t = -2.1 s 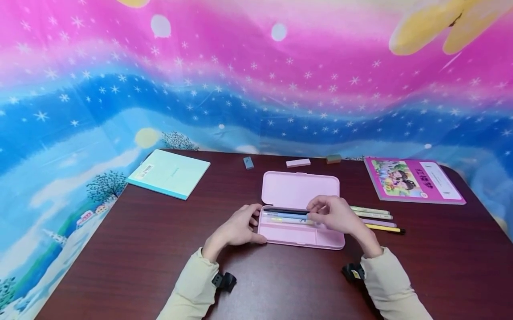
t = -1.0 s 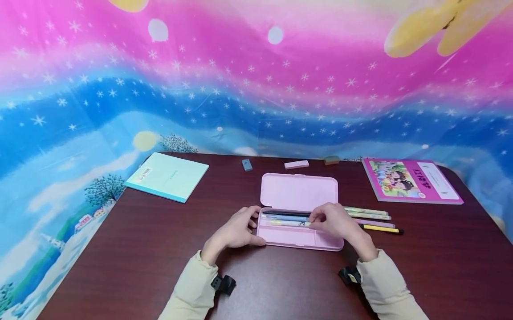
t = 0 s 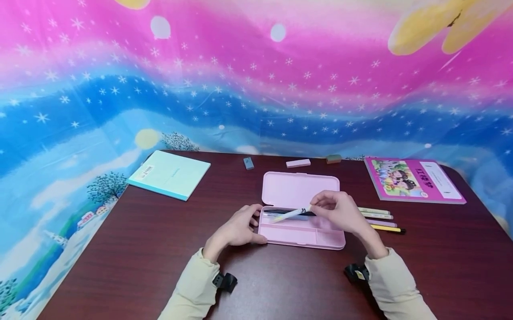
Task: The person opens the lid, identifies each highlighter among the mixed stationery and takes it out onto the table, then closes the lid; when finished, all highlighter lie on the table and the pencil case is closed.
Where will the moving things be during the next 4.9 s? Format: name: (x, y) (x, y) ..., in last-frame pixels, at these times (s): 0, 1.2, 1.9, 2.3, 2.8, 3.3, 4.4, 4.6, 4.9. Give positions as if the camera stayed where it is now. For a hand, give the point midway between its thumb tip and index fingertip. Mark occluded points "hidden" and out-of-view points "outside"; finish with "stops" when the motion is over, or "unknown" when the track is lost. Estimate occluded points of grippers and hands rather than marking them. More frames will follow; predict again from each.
white patterned highlighter: (293, 213) (319, 199) (361, 208) (375, 222) (380, 229) (376, 231) stops
right hand: (307, 207) (338, 194) (380, 205) (397, 220) (403, 228) (397, 234) (398, 211) (385, 202) (348, 200)

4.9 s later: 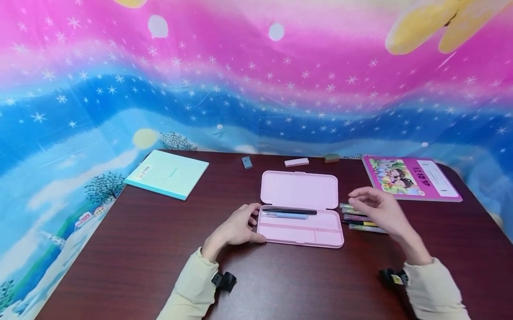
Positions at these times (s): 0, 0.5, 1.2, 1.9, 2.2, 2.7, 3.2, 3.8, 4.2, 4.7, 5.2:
light blue highlighter: (287, 215) (287, 215) (287, 215) (287, 219) (288, 218) (291, 212) (304, 201) (342, 200) (367, 212) (376, 227) (377, 232)
right hand: (346, 199) (308, 201) (302, 217) (303, 221) (305, 217) (307, 207) (319, 195) (360, 195) (387, 208) (397, 220) (398, 230)

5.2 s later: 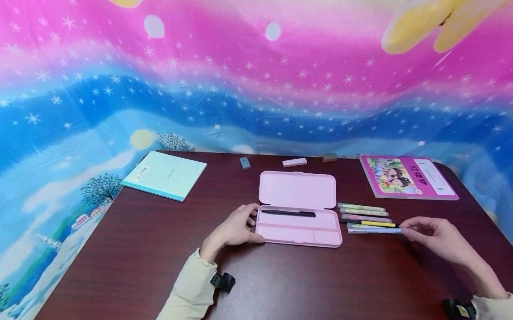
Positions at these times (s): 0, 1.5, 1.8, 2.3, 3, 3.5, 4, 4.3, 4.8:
right hand: (396, 229) (380, 204) (343, 207) (309, 206) (306, 215) (309, 220) (309, 217) (310, 215) (316, 206)

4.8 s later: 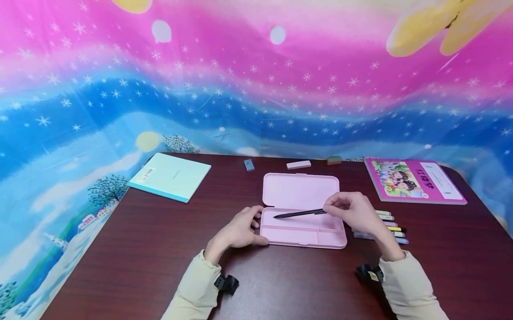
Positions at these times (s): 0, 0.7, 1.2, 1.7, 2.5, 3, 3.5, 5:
black pen: (301, 213) (322, 212) (360, 214) (388, 230) (383, 242) stops
right hand: (320, 209) (347, 195) (387, 202) (417, 219) (408, 244) (407, 242) (379, 199) unknown

